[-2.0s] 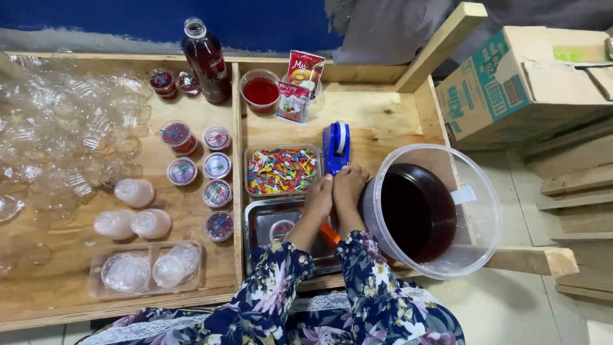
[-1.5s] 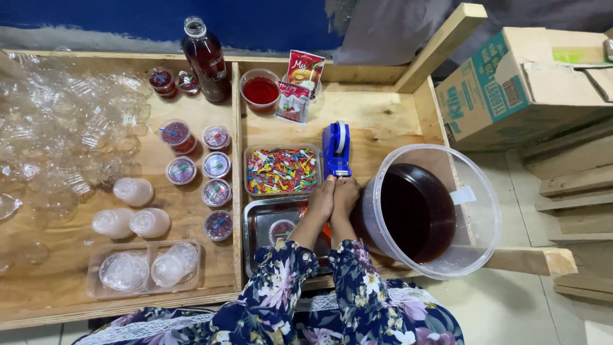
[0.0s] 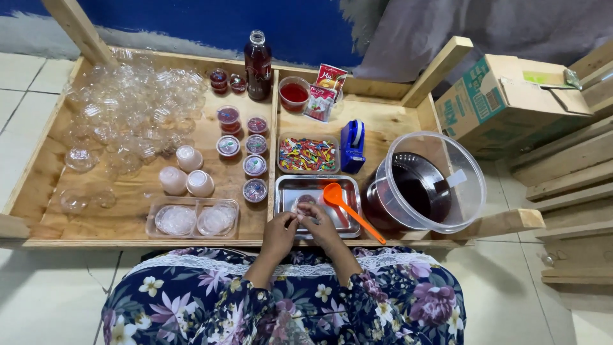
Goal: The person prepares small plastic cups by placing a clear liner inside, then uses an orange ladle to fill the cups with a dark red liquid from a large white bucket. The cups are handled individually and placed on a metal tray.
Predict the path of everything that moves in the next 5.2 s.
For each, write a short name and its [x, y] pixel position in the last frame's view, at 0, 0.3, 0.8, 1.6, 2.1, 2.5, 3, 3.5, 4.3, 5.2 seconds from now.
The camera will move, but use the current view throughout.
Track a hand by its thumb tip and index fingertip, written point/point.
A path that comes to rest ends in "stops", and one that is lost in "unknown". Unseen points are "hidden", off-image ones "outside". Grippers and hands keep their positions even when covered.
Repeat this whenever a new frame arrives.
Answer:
left hand: [298, 221]/[300, 221] [297, 222]/[297, 227] [298, 224]/[293, 237] [299, 221]/[298, 228] [298, 220]/[297, 228] [300, 222]/[294, 234] [300, 216]/[294, 211] [301, 213]/[294, 208] [300, 208]/[297, 200] [297, 202]/[292, 202]
right hand: [297, 216]/[298, 205] [298, 218]/[299, 215] [296, 218]/[297, 214] [298, 216]/[302, 213] [301, 212]/[300, 210] [305, 214]/[305, 212] [311, 202]/[310, 201] [304, 205]/[306, 204] [312, 198]/[312, 198] [305, 213]/[306, 195]

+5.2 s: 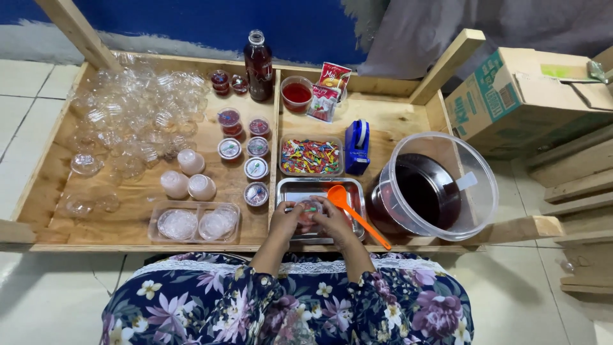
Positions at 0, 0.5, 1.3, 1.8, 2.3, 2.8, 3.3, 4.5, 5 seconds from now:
small lidded cup of red liquid: [308, 213] [313, 217] [310, 214] [313, 217] [311, 215] [309, 217] [311, 217] [262, 115] [260, 108]
left hand: [300, 205]/[295, 206] [314, 223]/[303, 212] [303, 209]/[294, 210] [313, 220]/[302, 215] [303, 209]/[297, 210] [308, 215]/[300, 212] [311, 218]/[303, 213] [258, 118]/[252, 113] [261, 113]/[248, 106]
right hand: [308, 217]/[309, 198] [312, 213]/[314, 206] [308, 223]/[309, 201] [312, 216]/[312, 206] [309, 217]/[309, 203] [309, 214]/[309, 201] [314, 207]/[314, 205] [271, 105]/[269, 106] [265, 93]/[262, 95]

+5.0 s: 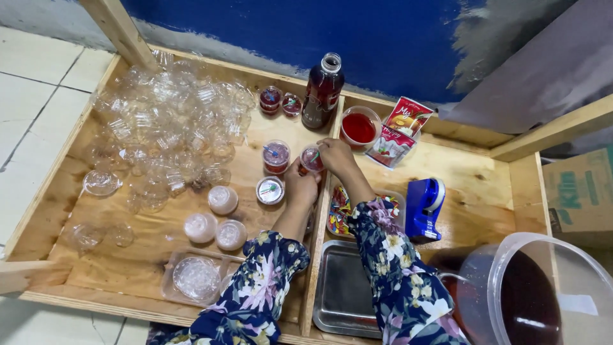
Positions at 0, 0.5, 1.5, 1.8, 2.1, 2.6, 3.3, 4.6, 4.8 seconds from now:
orange plastic ladle: [407, 306] [407, 306] [407, 306] [407, 306] [407, 306] [407, 306] [401, 296] [560, 305] [547, 311]
small clear plastic cup: hidden hidden [230, 238] [230, 238] [224, 238] [286, 291] [326, 320] [331, 319] [332, 318]
left hand: [315, 174]/[300, 160] [318, 178]/[302, 160] [217, 225]/[216, 214] [204, 229]/[214, 230] [209, 229]/[218, 227] [279, 270]/[263, 256] [344, 335]/[321, 296] [348, 340]/[329, 295] [349, 339]/[329, 294]
right hand: [322, 146]/[316, 145] [320, 150]/[317, 147] [265, 223]/[254, 209] [246, 244]/[244, 222] [242, 249]/[232, 228] [309, 317]/[293, 293] [423, 332]/[422, 332] [591, 338]/[588, 319] [557, 326]/[548, 315]

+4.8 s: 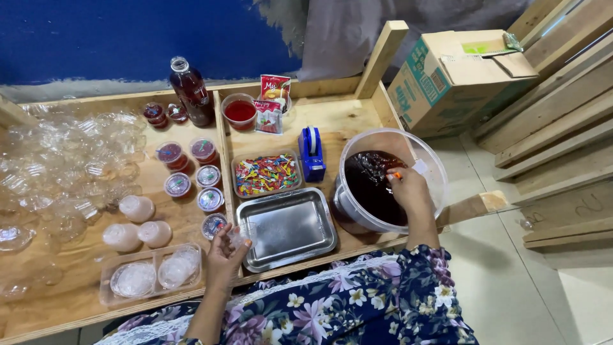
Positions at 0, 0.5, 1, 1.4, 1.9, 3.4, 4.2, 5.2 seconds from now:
orange plastic ladle: [394, 174] [383, 194] [402, 179] [377, 184] [376, 188] [381, 164] [386, 195] [371, 184]
right hand: [392, 178]/[389, 175] [385, 191]/[385, 191] [403, 183]/[398, 176] [379, 187]/[375, 183] [378, 187]/[372, 184] [397, 170]/[393, 161] [390, 188]/[392, 189] [377, 186]/[371, 183]

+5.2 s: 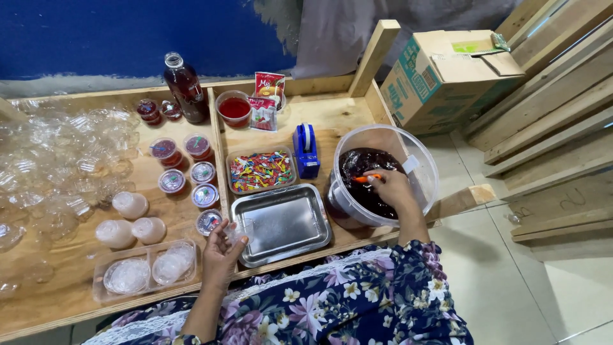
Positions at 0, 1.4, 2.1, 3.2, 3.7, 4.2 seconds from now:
orange plastic ladle: [366, 178] [378, 187] [394, 165] [332, 212] [319, 219] [399, 185]
small clear plastic cup: [232, 233] [233, 236] [256, 231] [280, 224] [269, 230] [261, 232]
left hand: [245, 242]/[228, 221] [248, 245]/[229, 221] [270, 240]/[248, 217] [291, 238]/[270, 208] [282, 243]/[260, 216] [276, 242]/[254, 215]
right hand: [371, 181]/[366, 177] [381, 180]/[381, 187] [428, 162]/[420, 158] [374, 222]/[369, 212] [360, 234]/[353, 224] [420, 191]/[416, 189]

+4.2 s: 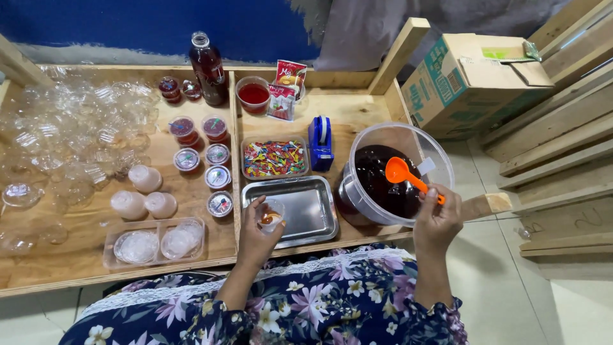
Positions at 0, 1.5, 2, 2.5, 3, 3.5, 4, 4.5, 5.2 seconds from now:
orange plastic ladle: [414, 180] [299, 216] [407, 176] [408, 185] [374, 194] [295, 215] [401, 178] [402, 188] [405, 187]
small clear plastic cup: [270, 215] [275, 211] [279, 211] [282, 212] [271, 213] [274, 211] [279, 211] stops
left hand: [284, 226]/[265, 198] [284, 224]/[265, 193] [291, 228]/[273, 192] [293, 226]/[273, 193] [287, 221]/[260, 200] [282, 224]/[261, 195] [288, 226]/[272, 192] [294, 227]/[278, 194] [293, 228]/[273, 196]
right hand: [435, 188]/[431, 186] [321, 255]/[317, 248] [437, 195]/[433, 191] [436, 194]/[431, 192] [435, 209]/[422, 205] [316, 256]/[315, 247] [435, 199]/[431, 194] [430, 196]/[426, 195] [433, 194]/[427, 193]

